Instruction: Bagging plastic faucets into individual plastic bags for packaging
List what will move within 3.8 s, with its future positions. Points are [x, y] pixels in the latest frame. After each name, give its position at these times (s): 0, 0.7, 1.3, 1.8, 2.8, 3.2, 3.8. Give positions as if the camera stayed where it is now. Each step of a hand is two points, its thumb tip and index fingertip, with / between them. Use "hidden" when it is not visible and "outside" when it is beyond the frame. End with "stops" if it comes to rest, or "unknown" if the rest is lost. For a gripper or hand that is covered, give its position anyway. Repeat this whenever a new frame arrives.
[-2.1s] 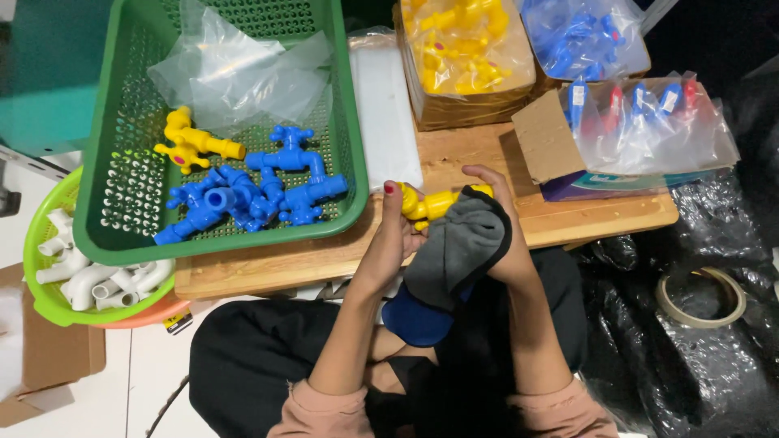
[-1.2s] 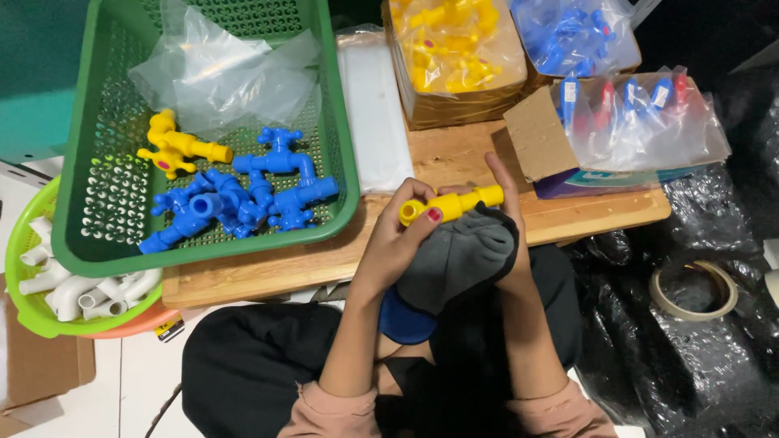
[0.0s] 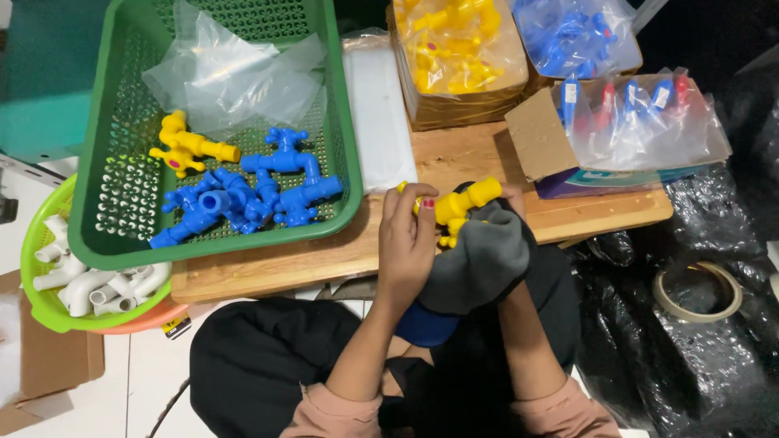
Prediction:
gray and blue cloth: [470, 268] [468, 272] [473, 270] [471, 270] [472, 251] [461, 269] [474, 265]
left hand: [426, 196]/[433, 190] [441, 217]/[439, 213] [446, 220]/[441, 214] [447, 224]/[443, 221] [449, 222]/[445, 206] [450, 228]/[450, 215] [449, 220]/[451, 213]
right hand: [468, 215]/[494, 175] [464, 215]/[489, 183] [470, 208]/[494, 183] [469, 202]/[492, 183] [460, 217]/[474, 208] [477, 210]/[484, 217] [506, 206]/[514, 210]

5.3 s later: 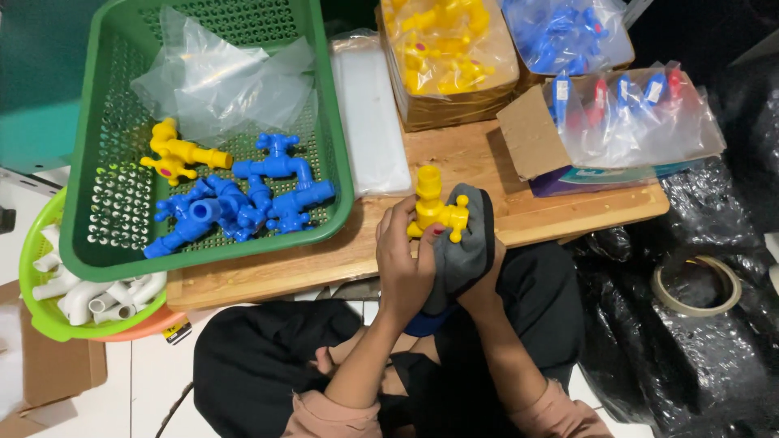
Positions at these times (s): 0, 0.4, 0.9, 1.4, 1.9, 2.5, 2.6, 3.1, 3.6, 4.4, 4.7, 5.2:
yellow plastic faucet: [432, 214] [432, 222] [424, 231] [405, 212] [415, 202] [395, 224] [395, 223] [379, 221] [370, 231] stops
gray and blue cloth: [461, 257] [469, 267] [608, 219] [459, 162] [477, 190] [464, 190] [464, 189] [471, 187] [463, 210] stops
clear plastic bag: [237, 85] [237, 85] [237, 85] [237, 85] [237, 85] [237, 85] [237, 85] [237, 85] [237, 85] [251, 84] [251, 87] [221, 75]
left hand: [437, 224]/[421, 198] [441, 233]/[432, 207] [414, 238]/[429, 218] [406, 237]/[408, 198] [421, 227]/[384, 181] [402, 249]/[378, 210] [402, 249]/[379, 211] [389, 242]/[359, 215] [377, 340]/[358, 310] [240, 112]/[244, 98] [241, 136]/[244, 113] [211, 86]/[163, 52]
right hand: [550, 203]/[565, 204] [578, 162]/[602, 162] [607, 115]/[642, 113] [460, 186]/[462, 147] [459, 227]/[450, 185] [463, 222]/[443, 179] [462, 221]/[445, 179] [461, 219]/[463, 174] [441, 242]/[449, 196] [296, 124]/[289, 110] [307, 128]/[289, 105] [233, 55]/[238, 56]

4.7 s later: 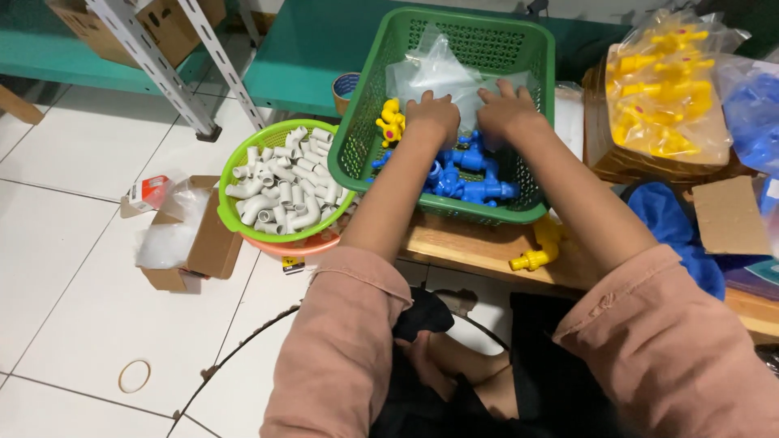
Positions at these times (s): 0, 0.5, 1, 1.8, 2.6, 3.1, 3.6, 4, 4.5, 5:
yellow plastic faucet: [547, 237] [547, 237] [547, 237] [547, 237] [547, 237] [547, 237] [547, 237] [547, 237] [585, 257] [759, 273]
clear plastic bag: [469, 97] [488, 79] [630, 138] [649, 290] [593, 334] [588, 332] [583, 327] [562, 293] [559, 296] [587, 296]
left hand: [446, 131]/[451, 115] [474, 84]/[470, 51] [576, 108]/[596, 67] [547, 270]/[545, 220] [528, 381]/[525, 329] [556, 345]/[548, 293] [557, 296]/[565, 272] [542, 255]/[549, 253] [548, 267]/[548, 265] [573, 274]/[577, 279]
right hand: [497, 144]/[485, 122] [507, 68]/[511, 70] [678, 164]/[719, 94] [746, 297]/[768, 258] [635, 248]/[619, 209] outside/[627, 311] [600, 311]/[600, 313] [597, 272]/[587, 218] [583, 269]/[593, 230] [754, 245]/outside

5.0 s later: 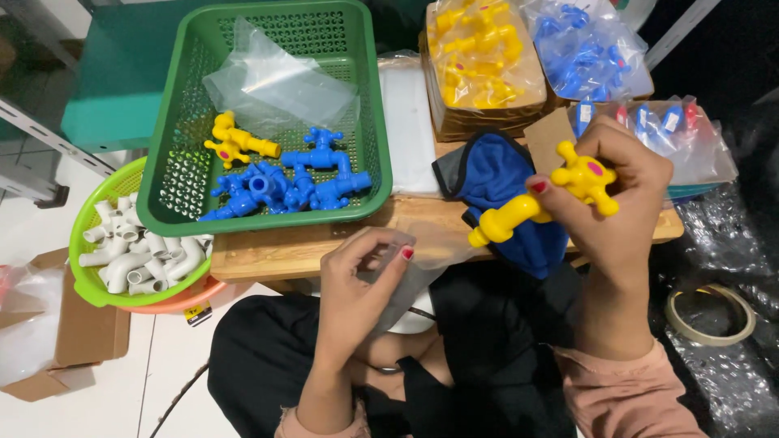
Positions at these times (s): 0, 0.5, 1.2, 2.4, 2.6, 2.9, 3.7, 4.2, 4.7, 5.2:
yellow plastic faucet: [548, 198] [527, 200] [471, 224] [472, 249] [470, 248] [465, 249] [469, 270] [476, 304] [469, 310] [477, 307]
clear plastic bag: [414, 268] [419, 269] [425, 257] [417, 265] [418, 266] [423, 265] [436, 284] [435, 302] [434, 297] [460, 313]
left hand: [406, 247]/[412, 251] [416, 250]/[424, 253] [431, 259]/[427, 241] [436, 258]/[433, 234] [443, 259]/[435, 230] [445, 261]/[439, 231] [438, 279]/[455, 259] [437, 301]/[461, 296] [438, 308]/[463, 301] [446, 307]/[464, 280]
right hand: [531, 175]/[578, 185] [498, 178]/[563, 188] [465, 236]/[491, 206] [481, 256]/[473, 214] [475, 262]/[472, 226] [460, 267]/[455, 233] [485, 256]/[461, 264] [457, 273]/[474, 260] [459, 263]/[453, 267] [486, 275]/[472, 254]

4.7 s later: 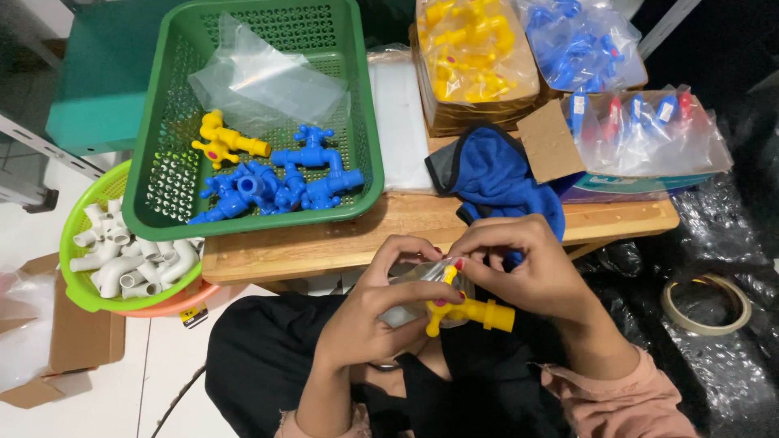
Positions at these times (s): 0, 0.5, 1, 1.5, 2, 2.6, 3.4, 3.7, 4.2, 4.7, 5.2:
yellow plastic faucet: [464, 310] [472, 307] [464, 306] [460, 290] [447, 351] [467, 376] [487, 339] [482, 350] [474, 311] [463, 336] [448, 313]
clear plastic bag: [428, 296] [456, 311] [447, 323] [434, 315] [410, 368] [469, 398] [501, 378] [490, 384] [470, 310] [458, 324] [443, 304]
left hand: [433, 307]/[458, 299] [441, 305]/[459, 277] [449, 311]/[434, 298] [438, 318]/[442, 320] [424, 321]/[419, 326] [415, 316]/[412, 315] [411, 284]/[421, 288] [427, 287]/[429, 291] [448, 313]/[444, 314] [453, 343]/[442, 335] [462, 326]/[456, 328]
right hand: [454, 260]/[448, 265] [482, 272]/[468, 251] [460, 295]/[471, 287] [443, 277]/[455, 269] [511, 352]/[468, 321] [498, 337]/[504, 331] [515, 271]/[529, 282] [542, 314]/[551, 295] [497, 265]/[455, 283] [498, 331]/[469, 312] [465, 284]/[479, 280]

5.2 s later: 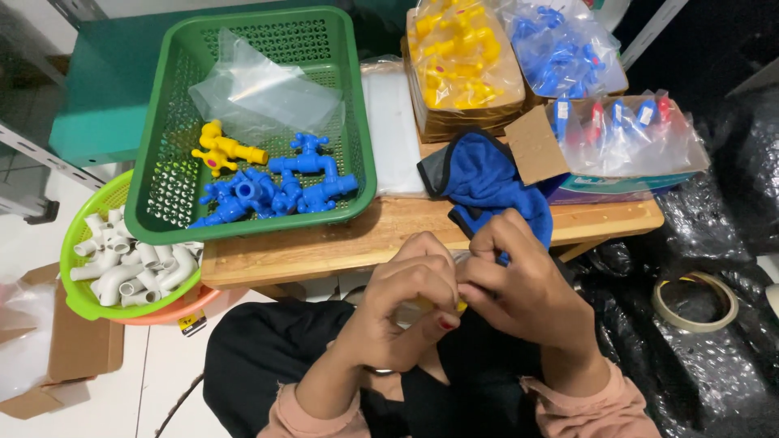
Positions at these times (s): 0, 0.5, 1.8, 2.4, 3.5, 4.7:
yellow plastic faucet: [441, 307] [482, 269] [499, 177] [489, 189] [454, 229] [440, 226]
clear plastic bag: [436, 298] [483, 263] [499, 170] [502, 173] [463, 218] [442, 214]
left hand: [452, 315]/[448, 319] [451, 268]/[450, 194] [443, 226]/[434, 198] [434, 222]/[428, 212] [431, 226]/[435, 207] [458, 221]/[438, 189]
right hand: [457, 280]/[471, 277] [527, 236]/[502, 233] [525, 148]/[522, 143] [516, 152]/[515, 152] [471, 187]/[467, 188] [450, 188]/[448, 186]

